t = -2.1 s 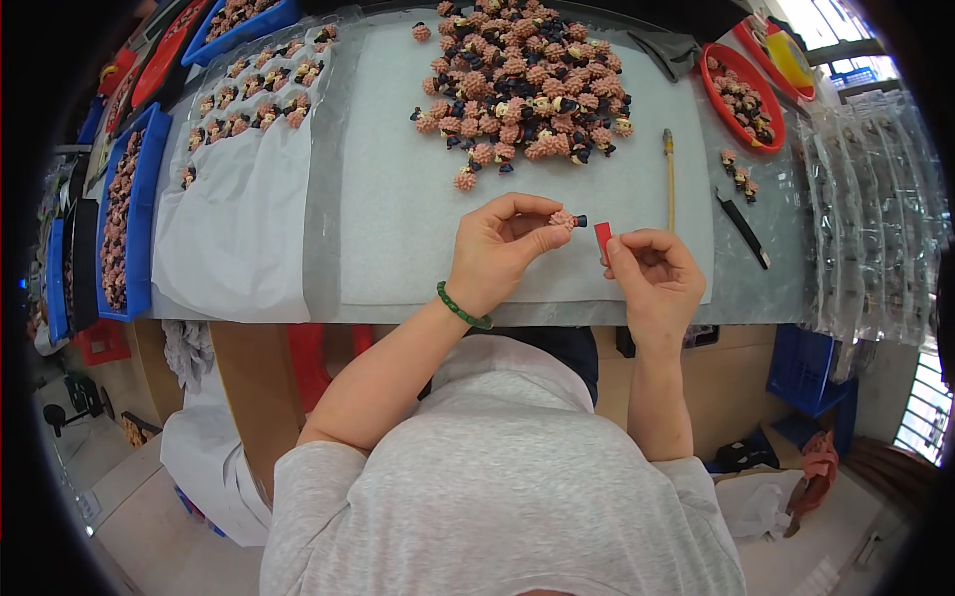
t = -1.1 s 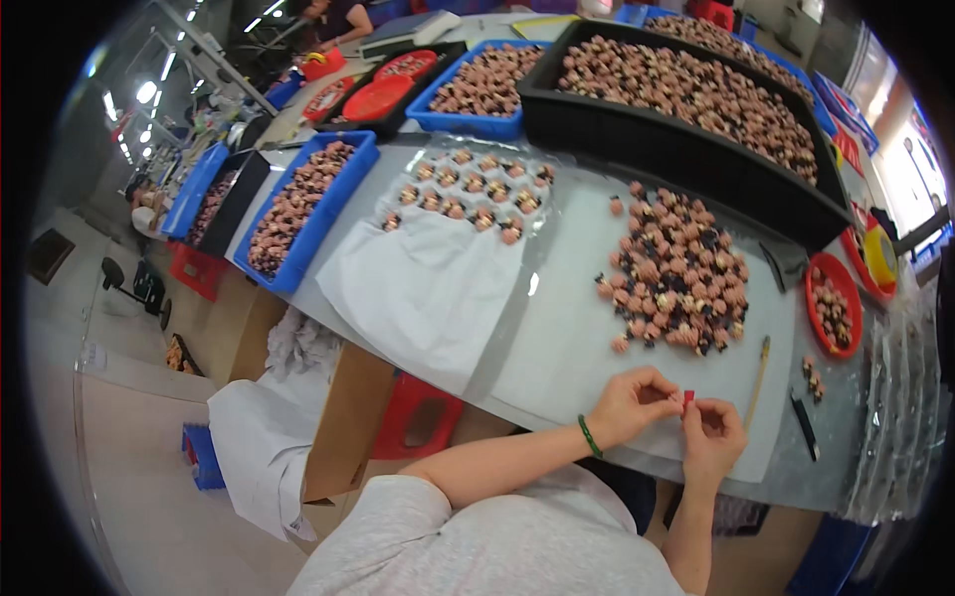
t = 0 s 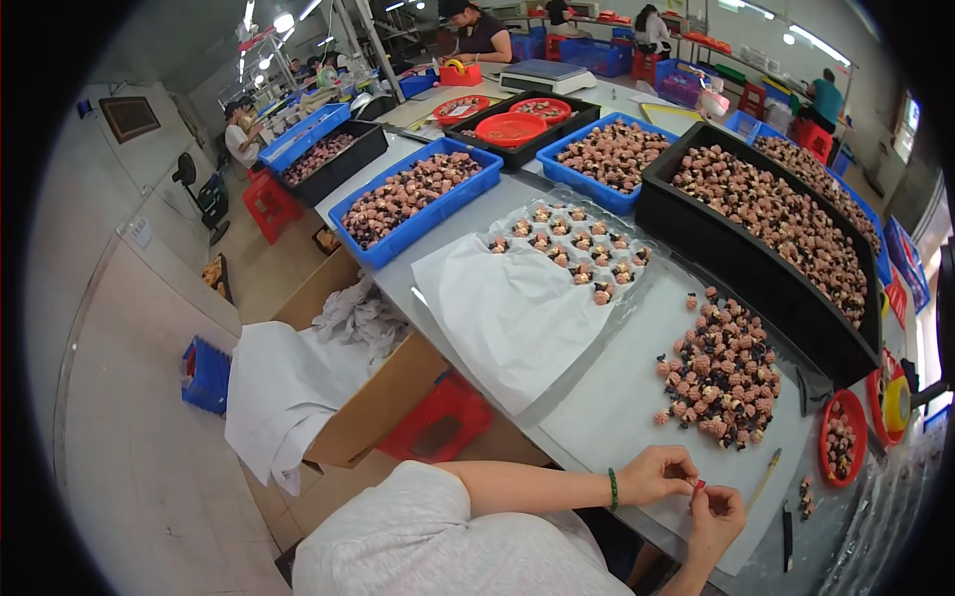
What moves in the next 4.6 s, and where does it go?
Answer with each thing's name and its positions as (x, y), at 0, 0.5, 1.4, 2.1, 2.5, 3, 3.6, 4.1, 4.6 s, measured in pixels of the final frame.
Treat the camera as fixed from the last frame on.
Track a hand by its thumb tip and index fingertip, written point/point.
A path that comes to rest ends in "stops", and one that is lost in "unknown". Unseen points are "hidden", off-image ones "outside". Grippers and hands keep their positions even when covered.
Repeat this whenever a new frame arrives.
pink-haired figurine: (692, 483) (694, 476) (696, 464) (694, 469) (695, 467) (686, 463) (688, 472) stops
small red and gray sandpaper strip: (700, 487) (701, 491) (727, 492) (769, 454) (789, 432) stops
black craft knife: (788, 538) (788, 538) (788, 538) (788, 538) (788, 538) (788, 538) (789, 517) (746, 487) (737, 498)
left hand: (686, 492)/(692, 481) (679, 495)/(692, 488) (691, 458)/(697, 452) (691, 466)/(697, 459) (692, 460)/(697, 458) (682, 451)/(683, 450) (689, 466)/(696, 459) stops
right hand: (703, 489)/(708, 491) (705, 490)/(710, 492) (722, 503)/(727, 500) (797, 433)/(801, 426) (726, 474)/(731, 462) (690, 481)/(696, 464) (790, 517)/(801, 506) (748, 488)/(757, 474) (704, 489)/(718, 469)

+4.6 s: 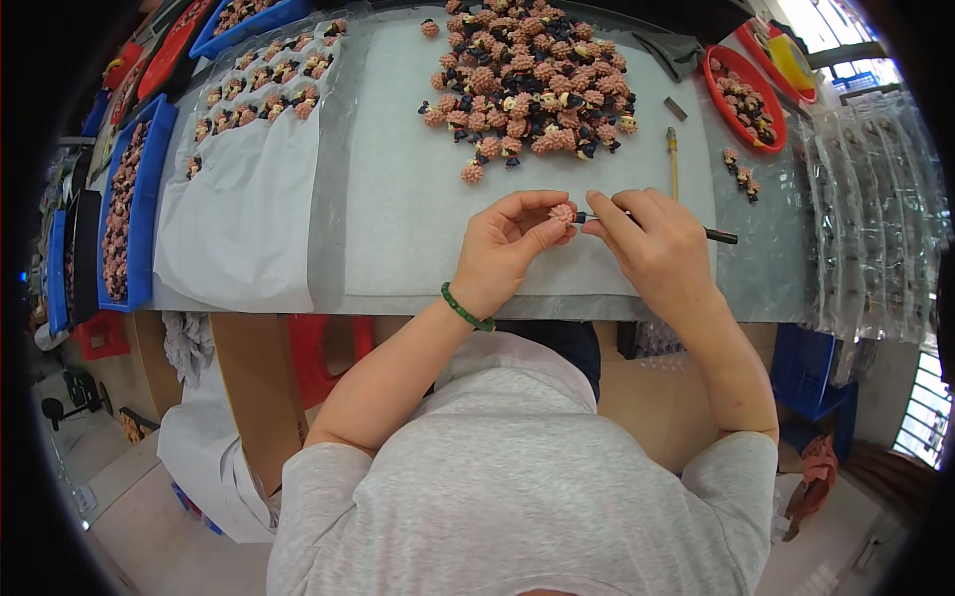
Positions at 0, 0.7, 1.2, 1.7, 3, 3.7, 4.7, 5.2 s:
right hand: (600, 231)/(601, 198) (600, 230)/(605, 212) stops

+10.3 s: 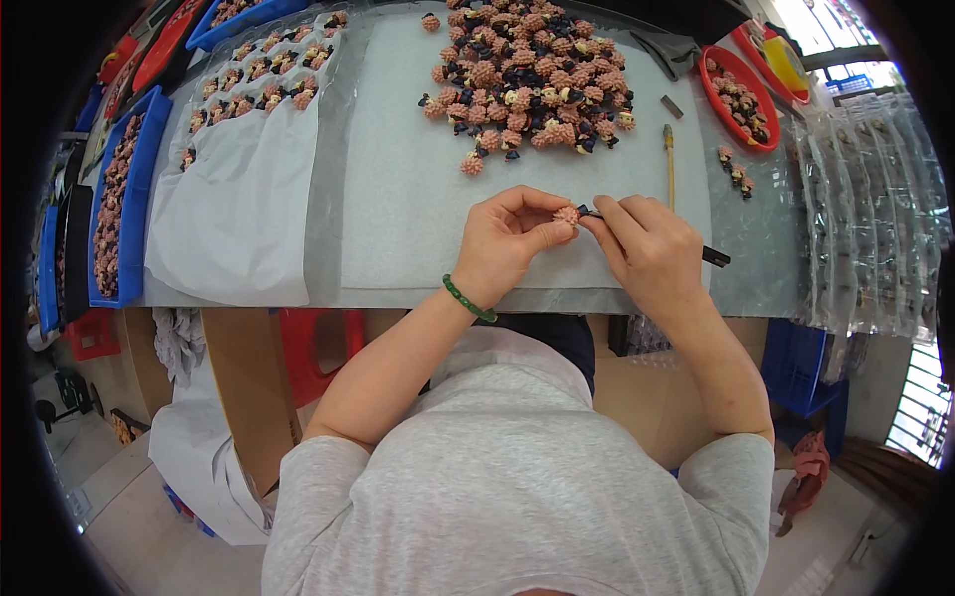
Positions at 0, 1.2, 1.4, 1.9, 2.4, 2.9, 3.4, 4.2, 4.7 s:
pink-haired figurine: hidden (569, 217) (569, 216) (570, 214) (571, 215) (499, 223) (489, 214) (472, 202) (483, 211)
black craft knife: (657, 235) (654, 238) (656, 238) (657, 234) (700, 213) (702, 237) stops
pink-haired figurine: (472, 164) (472, 164) (472, 164) (472, 164) (472, 164) (472, 164) (521, 210) stops
right hand: (598, 223)/(606, 207) (598, 222)/(609, 207) (597, 223)/(608, 208) (604, 219)/(614, 199) (693, 198)/(699, 182) (534, 176)/(535, 157) (534, 173)/(519, 212) (540, 226)/(537, 199) (539, 241)/(552, 197)

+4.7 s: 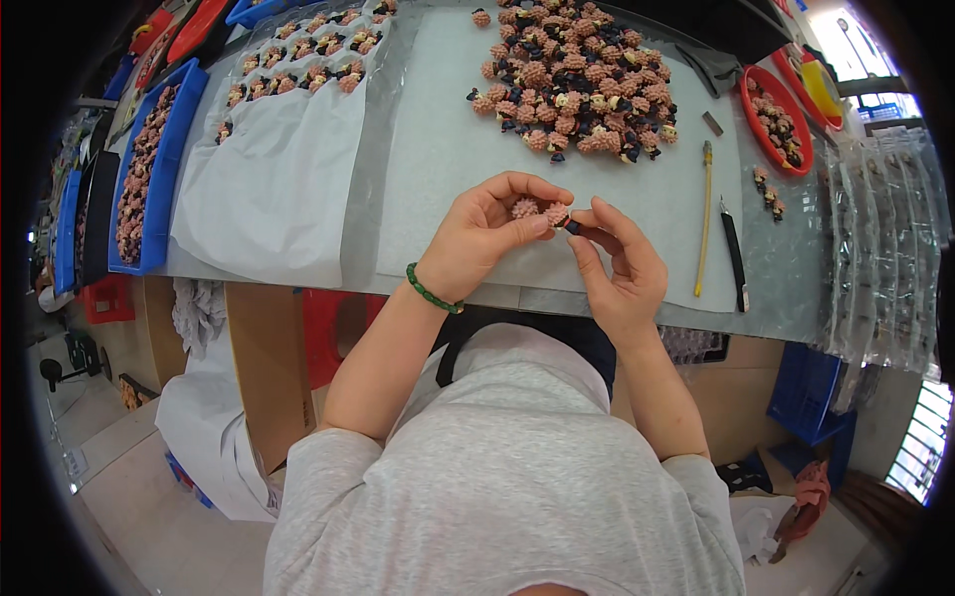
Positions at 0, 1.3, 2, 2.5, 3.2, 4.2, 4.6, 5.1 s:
pink-haired figurine: (525, 210) hidden (242, 127) stops
pink-haired figurine: (561, 218) hidden (248, 124) stops
pink-haired figurine: (536, 139) (536, 139) (527, 197) (547, 200) (537, 199) (500, 196) stops
pink-haired figurine: (558, 145) (558, 145) (558, 145) (558, 145) (558, 145) (549, 205) stops
left hand: (544, 212)/(554, 192) (274, 112)/(241, 105) (485, 170)/(496, 148) (543, 197)/(550, 176) (521, 191)/(535, 176) (537, 187)/(549, 182) (538, 186)/(553, 188) (539, 189)/(554, 190)
right hand: (576, 244)/(593, 203) (563, 217)/(551, 210) (549, 198)/(537, 176) (566, 220)/(570, 194) (549, 219)/(559, 193) (570, 218)/(566, 197) (562, 226)/(558, 206) (562, 228)/(561, 207)

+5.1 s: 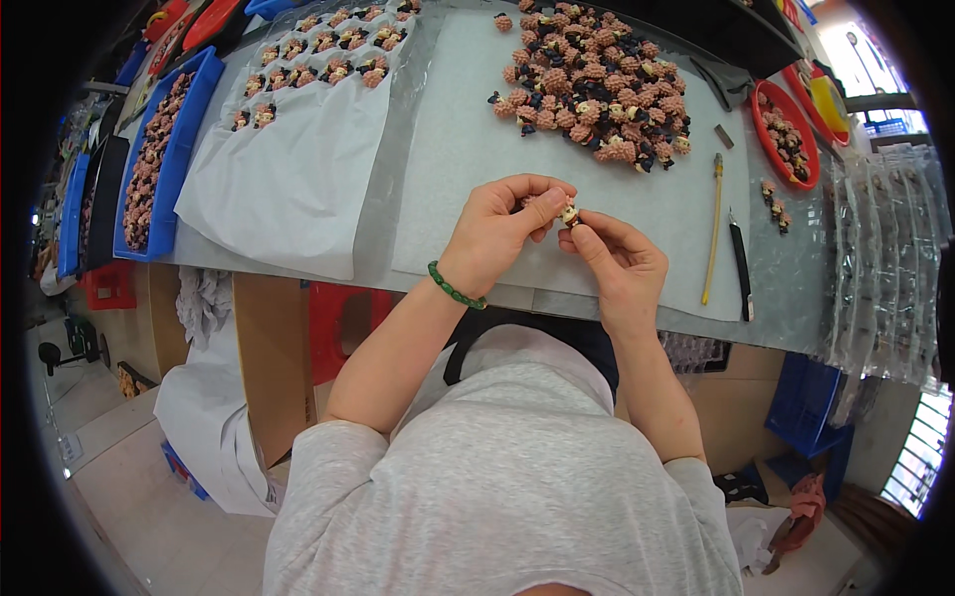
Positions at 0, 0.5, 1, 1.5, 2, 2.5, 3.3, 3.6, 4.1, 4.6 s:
pink-haired figurine: (525, 203) (526, 203) (540, 214) (554, 226) hidden hidden hidden (284, 114) stops
pink-haired figurine: (570, 215) (570, 217) (580, 219) (556, 211) hidden hidden hidden (293, 118) stops
left hand: (560, 194)/(573, 196) (555, 196)/(570, 197) (554, 210)/(571, 186) (557, 232)/(561, 188) (297, 107)/(286, 97) (328, 106)/(290, 88) (334, 105)/(321, 71) (573, 232)/(584, 201) (549, 190)/(560, 181) (547, 198)/(566, 186)
right hand: (580, 233)/(579, 213) (580, 234)/(581, 214) (592, 235)/(605, 205) (577, 221)/(578, 210) (581, 219)/(565, 215) (577, 225)/(562, 223) (578, 120)/(574, 93) (610, 195)/(589, 175) (593, 222)/(584, 197) (573, 236)/(594, 203)

